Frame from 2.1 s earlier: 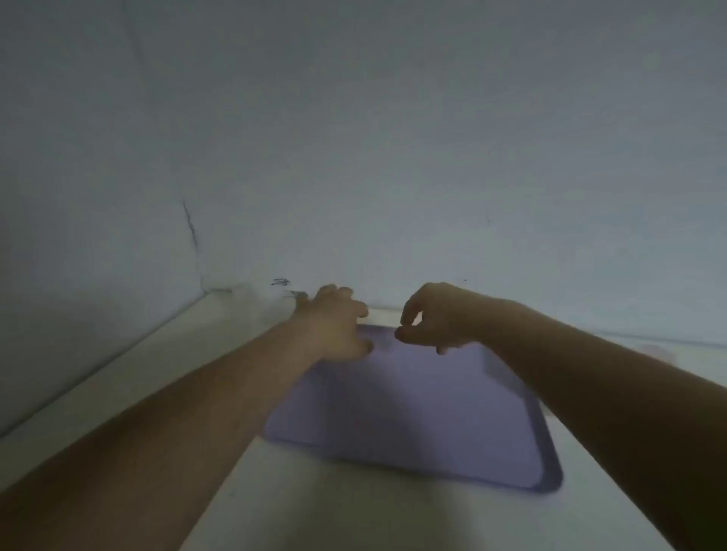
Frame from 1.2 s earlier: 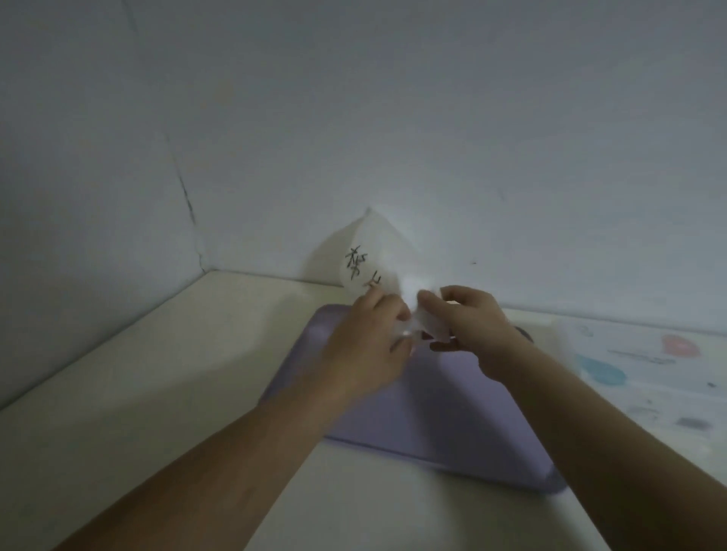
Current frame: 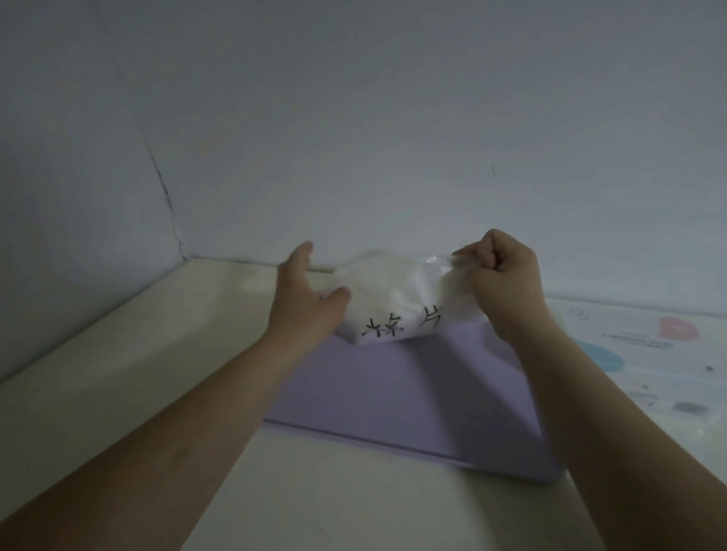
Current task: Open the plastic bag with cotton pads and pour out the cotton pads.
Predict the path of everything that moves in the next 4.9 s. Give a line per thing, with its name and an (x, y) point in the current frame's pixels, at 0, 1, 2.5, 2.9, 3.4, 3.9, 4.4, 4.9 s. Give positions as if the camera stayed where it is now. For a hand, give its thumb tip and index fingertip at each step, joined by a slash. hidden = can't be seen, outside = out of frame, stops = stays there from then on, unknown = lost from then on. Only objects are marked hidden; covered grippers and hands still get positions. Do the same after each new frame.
translucent plastic bag with handwriting: (398, 298) (407, 302) (377, 291) (405, 289) (404, 285) (426, 304) (453, 290) (459, 279)
heap of white cotton pads: (389, 298) (393, 302) (380, 293) (411, 295) (416, 285) (456, 298) (477, 279) (389, 350)
left hand: (347, 288)/(321, 251) (360, 264)/(360, 251) (339, 249)/(352, 248) (386, 277)/(386, 262) (406, 196)/(400, 221) (413, 272)/(423, 229) (453, 276)/(447, 262) (421, 305)/(402, 286)
right hand: (488, 289)/(488, 272) (414, 255)/(404, 253) (469, 243)/(464, 245) (468, 232)/(464, 231) (479, 246)/(513, 255) (484, 213)/(439, 239) (527, 186)/(502, 198) (501, 188)/(478, 204)

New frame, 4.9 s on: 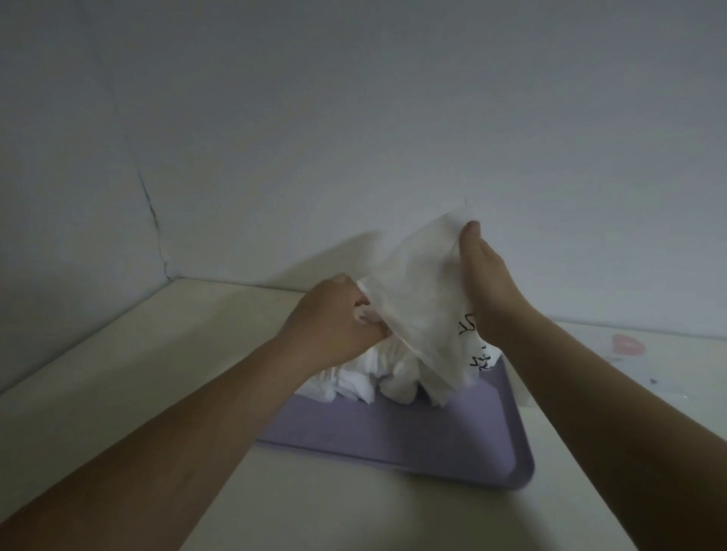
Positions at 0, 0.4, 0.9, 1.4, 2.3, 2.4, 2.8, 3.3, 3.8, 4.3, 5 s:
translucent plastic bag with handwriting: (434, 301) (450, 323) (460, 296) (466, 302) (498, 255) (493, 261) (482, 247) (472, 220) (440, 271) (411, 246) (254, 259)
heap of white cotton pads: (369, 369) (404, 371) (408, 350) (411, 371) (392, 373) stops
left hand: (399, 326)/(382, 308) (450, 353)/(416, 364) (415, 335)/(403, 304) (469, 361)/(445, 312) (444, 312)/(455, 286) (456, 333)/(469, 295) (410, 252)/(420, 258) (436, 234)/(432, 250) (415, 250)/(429, 274) (413, 252)/(417, 268) (290, 306)/(264, 269)
right hand: (469, 221)/(450, 233) (449, 286)/(440, 304) (495, 239)/(473, 259) (509, 252)/(469, 275) (583, 214)/(520, 219) (577, 228)/(517, 227) (544, 201)/(496, 236) (465, 277)/(461, 276) (471, 290)/(470, 293) (435, 271)/(417, 268) (336, 284)/(323, 285)

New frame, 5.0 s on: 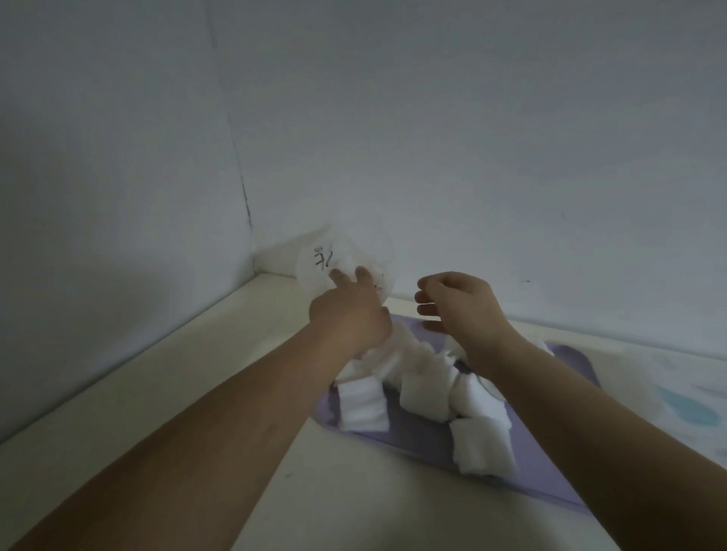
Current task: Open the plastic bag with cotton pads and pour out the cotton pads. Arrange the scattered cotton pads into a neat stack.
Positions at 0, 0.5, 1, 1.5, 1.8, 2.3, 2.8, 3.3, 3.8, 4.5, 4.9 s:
translucent plastic bag with handwriting: (343, 259) (342, 304) stops
transparent plastic box with lid: (676, 409) (676, 409) (676, 409) (722, 416) outside (701, 411) (697, 399) (708, 418) stops
small stack of white cotton pads: (483, 446) (487, 461) (492, 426) (492, 426) (492, 426) (492, 426) (492, 426) (491, 423) (518, 402) (539, 387) (555, 387)
left hand: (381, 306)/(355, 269) (392, 413)/(402, 365) (528, 373)/(538, 342) outside outside/(716, 387) (666, 314)/(626, 288) (626, 342)/(622, 325) (492, 421)/(478, 404) (537, 415)/(517, 392) (526, 391)/(520, 363) (522, 379)/(526, 374)
right hand: (431, 288)/(418, 288) (451, 451)/(460, 442) (554, 349)/(546, 343) outside outside outside (669, 440)/(655, 433) (542, 399)/(540, 406) (555, 398)/(549, 403) (549, 387)/(546, 372) (557, 385)/(545, 362)

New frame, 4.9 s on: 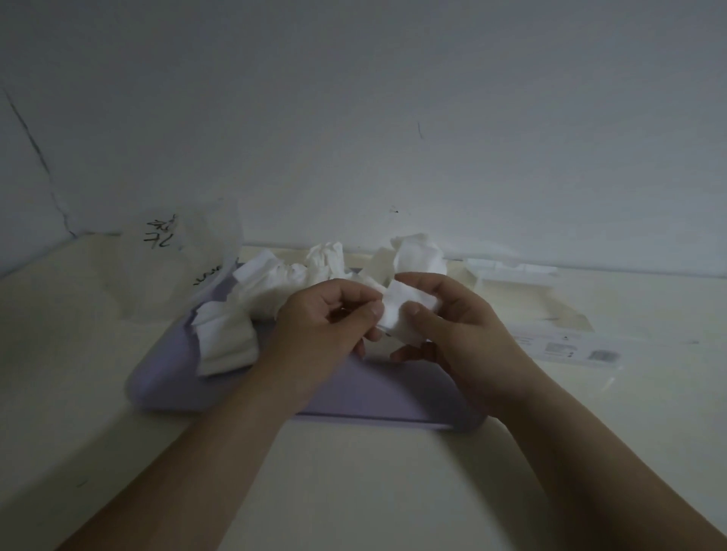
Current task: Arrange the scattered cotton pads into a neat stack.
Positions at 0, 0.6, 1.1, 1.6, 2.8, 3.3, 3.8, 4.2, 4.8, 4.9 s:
small stack of white cotton pads: (407, 310) (412, 313) (407, 314) (402, 317) (386, 324) (410, 313) (390, 320) (383, 325) (413, 318) (423, 314)
left hand: (375, 308)/(378, 302) (387, 331)/(389, 303) (384, 322)/(388, 295) (386, 321)/(391, 304) (382, 296)/(386, 314) (338, 280)/(350, 283) (381, 330)/(378, 309) (374, 319)/(373, 308) (368, 320)/(371, 299) (373, 326)/(370, 308)
right hand: (410, 308)/(399, 287) (419, 292)/(411, 296) (413, 297)/(413, 301) (405, 301)/(417, 284) (410, 312)/(406, 301) (428, 308)/(426, 299) (409, 318)/(406, 307) (406, 320)/(397, 313) (415, 316)/(414, 311) (427, 311)/(427, 308)

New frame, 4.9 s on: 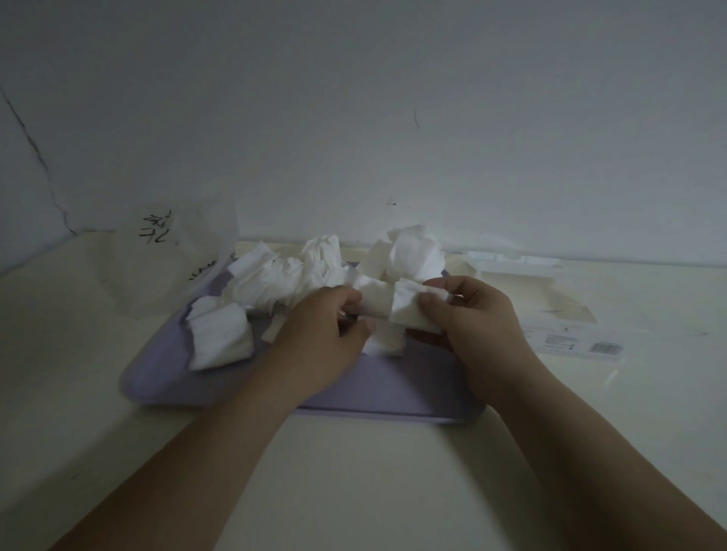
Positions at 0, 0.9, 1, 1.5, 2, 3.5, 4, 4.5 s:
small stack of white cotton pads: (418, 306) (420, 308) (418, 309) (391, 315) (387, 305) (385, 310) (388, 302) (381, 313)
small stack of white cotton pads: (384, 337) (380, 307) (380, 307) (383, 317) (383, 306) (381, 311) (373, 296) (379, 314)
left hand: (368, 319)/(365, 300) (367, 310)/(370, 285) (366, 310)/(367, 285) (372, 314)/(367, 292) (370, 303)/(357, 301) (369, 304)/(369, 297) (356, 294)/(355, 284) (371, 311)/(365, 284)
right hand: (422, 302)/(422, 300) (406, 300)/(405, 295) (404, 300)/(399, 293) (406, 303)/(391, 294) (411, 298)/(394, 283) (414, 298)/(397, 285) (429, 295)/(414, 281) (411, 298)/(397, 275)

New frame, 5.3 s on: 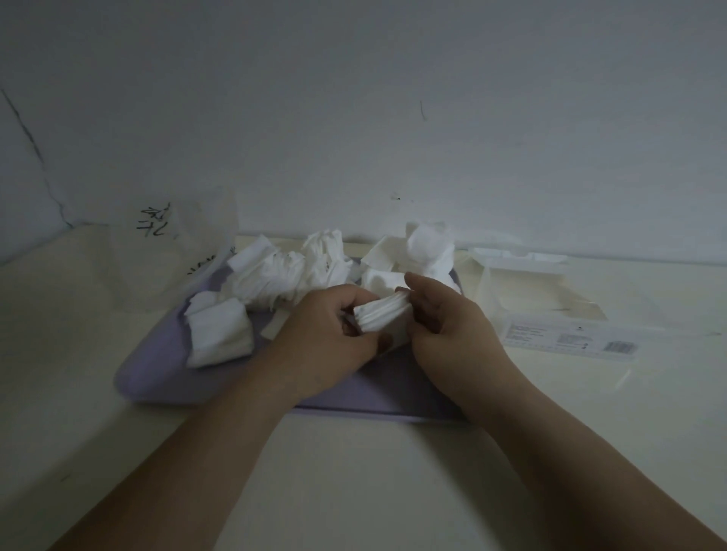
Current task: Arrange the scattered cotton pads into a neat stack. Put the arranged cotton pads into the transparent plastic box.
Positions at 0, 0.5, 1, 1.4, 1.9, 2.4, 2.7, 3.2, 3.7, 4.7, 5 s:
small stack of white cotton pads: (384, 318) (401, 302) (434, 307) (424, 308) (425, 307) (385, 333) (392, 323) (388, 327) (386, 333) (464, 261) (546, 246)
small stack of white cotton pads: (383, 282) (383, 282) (388, 297) (369, 312) (374, 313) (383, 339) hidden hidden hidden hidden hidden
left hand: (393, 337)/(388, 311) (362, 316)/(381, 286) (383, 296)/(379, 284) (345, 300)/(345, 301) (366, 317)/(360, 308) (375, 332)/(375, 322) (379, 340)/(366, 307) (393, 357)/(393, 303) (390, 345)/(392, 313) (452, 247)/(461, 245) (509, 236)/(514, 242)
right hand: (416, 333)/(406, 277) (416, 318)/(410, 290) (444, 302)/(441, 277) (437, 301)/(436, 277) (431, 300)/(430, 275) (415, 323)/(399, 302) (392, 342)/(395, 287) (401, 347)/(385, 284) (392, 301)/(391, 275) (472, 254)/(477, 235) (549, 233)/(543, 249)

